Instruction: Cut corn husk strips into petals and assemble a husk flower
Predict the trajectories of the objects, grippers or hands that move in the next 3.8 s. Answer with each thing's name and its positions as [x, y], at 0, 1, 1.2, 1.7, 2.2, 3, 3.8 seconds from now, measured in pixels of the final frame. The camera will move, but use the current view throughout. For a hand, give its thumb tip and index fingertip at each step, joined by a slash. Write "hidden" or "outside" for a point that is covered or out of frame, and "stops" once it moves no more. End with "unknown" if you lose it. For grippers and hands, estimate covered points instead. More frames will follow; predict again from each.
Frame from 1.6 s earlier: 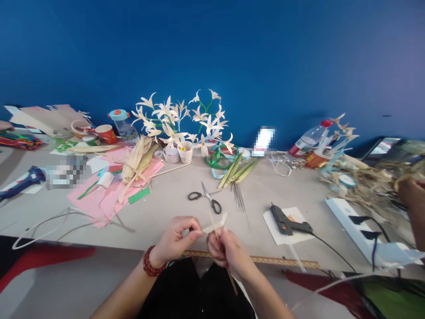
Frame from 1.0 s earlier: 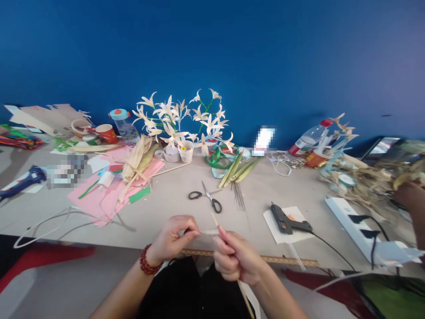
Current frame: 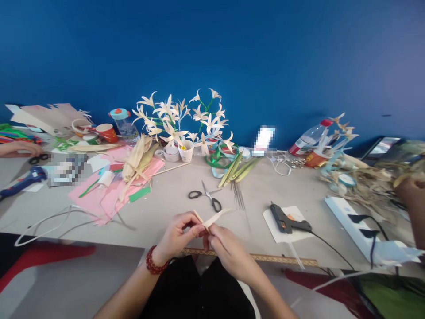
pale corn husk strip: [213, 219] [213, 219] [214, 220] [212, 218] [214, 221] [215, 221] [210, 228]
wooden stick: [206, 228] [205, 225] [205, 226] [207, 227] [206, 228] [237, 252] [246, 250]
left hand: [201, 225]/[200, 231] [203, 229]/[203, 233] [204, 230]/[202, 236] [203, 231]/[203, 236] [200, 233]/[202, 236] [191, 223]/[192, 228] [181, 227]/[182, 230]
right hand: [213, 236]/[207, 244] [210, 226]/[211, 248] [207, 228]/[209, 248] [211, 225]/[211, 248] [208, 228]/[211, 252] [237, 219]/[232, 240] [242, 222]/[249, 249]

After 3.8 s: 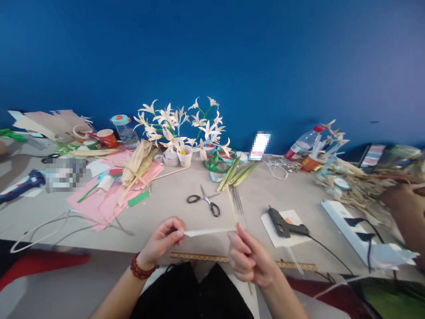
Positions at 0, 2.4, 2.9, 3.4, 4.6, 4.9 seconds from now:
pale corn husk strip: [209, 231] [194, 221] [193, 221] stops
wooden stick: [243, 253] hidden hidden [240, 216] stops
white paper cup with husk flowers: [185, 157] [182, 157] [181, 157] [175, 154] [169, 155] [168, 155]
left hand: [180, 231]/[180, 234] [191, 206]/[188, 209] [191, 206]/[187, 209] [190, 206]/[187, 209] [190, 207]/[186, 210] [187, 206]/[185, 209]
right hand: [239, 225]/[247, 252] [182, 164]/[188, 156] [181, 163]/[186, 156] [174, 160]/[180, 152] unknown

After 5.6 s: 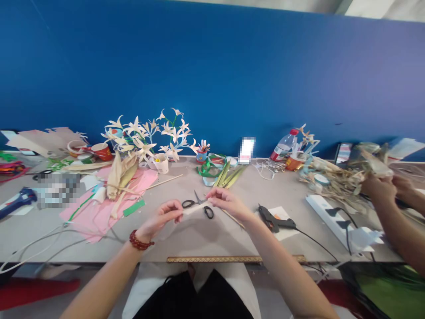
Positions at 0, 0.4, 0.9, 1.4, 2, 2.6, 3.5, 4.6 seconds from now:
pale corn husk strip: [193, 209] [194, 204] [187, 190] [183, 184] [182, 189] [185, 192] [187, 192] [180, 186]
left hand: [181, 211]/[180, 215] [196, 214]/[196, 216] [190, 198]/[189, 206] [189, 191]/[197, 198] [182, 185]/[195, 184] [187, 189]/[201, 188] [192, 195]/[201, 191] [185, 189]/[185, 188]
right hand: [208, 200]/[207, 200] [201, 194]/[200, 194] [207, 210]/[206, 210] [201, 195]/[199, 195] [202, 200]/[198, 194] [195, 204]/[198, 199] [195, 205]/[200, 201] [191, 207]/[195, 210]

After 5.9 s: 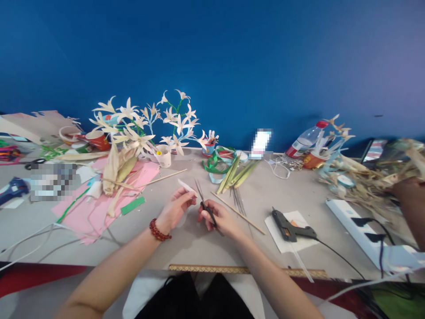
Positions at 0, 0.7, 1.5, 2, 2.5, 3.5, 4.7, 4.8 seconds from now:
left hand: [194, 193]/[194, 193] [193, 194]/[194, 196] [194, 192]/[194, 196] [194, 192]/[194, 196] [193, 192]/[193, 197] [195, 193]/[195, 201] stops
right hand: [202, 211]/[203, 212] [203, 213]/[202, 217] [200, 216]/[203, 219] [198, 217]/[205, 220] [199, 217]/[208, 221] [202, 216]/[208, 222] [202, 217]/[211, 223] [202, 217]/[211, 224]

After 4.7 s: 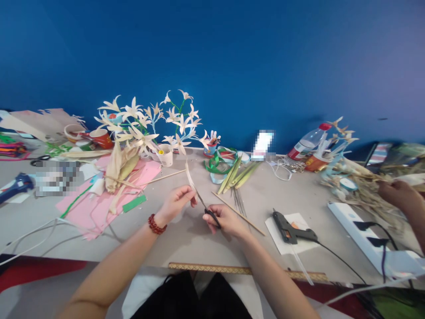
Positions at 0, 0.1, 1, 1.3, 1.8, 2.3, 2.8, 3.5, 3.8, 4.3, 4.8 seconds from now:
pale corn husk strip: [190, 179] [190, 179] [189, 180] [193, 185] [198, 208] [198, 207] [194, 202] [197, 204] stops
black-handled scissors: [206, 208] [206, 208] [208, 210] [214, 216] [222, 219] [220, 209] [224, 213] [212, 228] [212, 228] [213, 229] [216, 228]
left hand: [195, 192]/[195, 202] [196, 192]/[195, 202] [196, 193]/[195, 204] [200, 199]/[198, 211] [201, 213]/[196, 217] [203, 218]/[201, 220] [203, 214]/[203, 218] [204, 211]/[200, 215] stops
right hand: [202, 216]/[211, 223] [203, 216]/[211, 223] [205, 218]/[216, 225] [211, 226]/[223, 233] [215, 227]/[222, 230] [209, 223]/[213, 214] [213, 221]/[215, 219] [212, 249]/[214, 246] [211, 246]/[215, 248] [211, 245]/[217, 249] [213, 242]/[222, 247]

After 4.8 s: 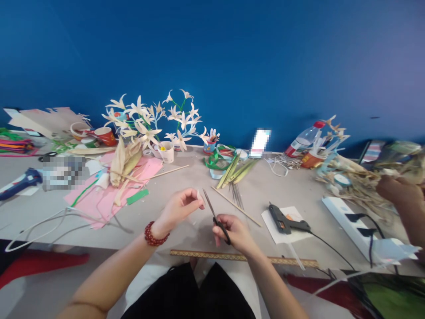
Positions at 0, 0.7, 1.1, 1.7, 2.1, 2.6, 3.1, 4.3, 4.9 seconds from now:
pale corn husk strip: [198, 195] [202, 202] [202, 201] [191, 190] [192, 190] [202, 198] [207, 197] [203, 192] [203, 191]
black-handled scissors: [214, 216] [214, 218] [214, 218] [223, 205] [226, 200] [235, 201] [231, 202] [211, 216] [211, 216]
left hand: [204, 201]/[200, 204] [204, 209]/[203, 211] [204, 209]/[202, 211] [205, 213]/[205, 215] [205, 217]/[205, 217] [209, 206]/[208, 208] [208, 204]/[206, 207] [205, 199]/[202, 203] [204, 199]/[202, 202]
right hand: [211, 227]/[220, 234] [212, 229]/[219, 234] [212, 228]/[219, 236] [214, 214]/[219, 216] [212, 211]/[216, 205] [215, 206]/[220, 203] [212, 208]/[217, 206] [205, 227]/[212, 233] [207, 225]/[212, 234]

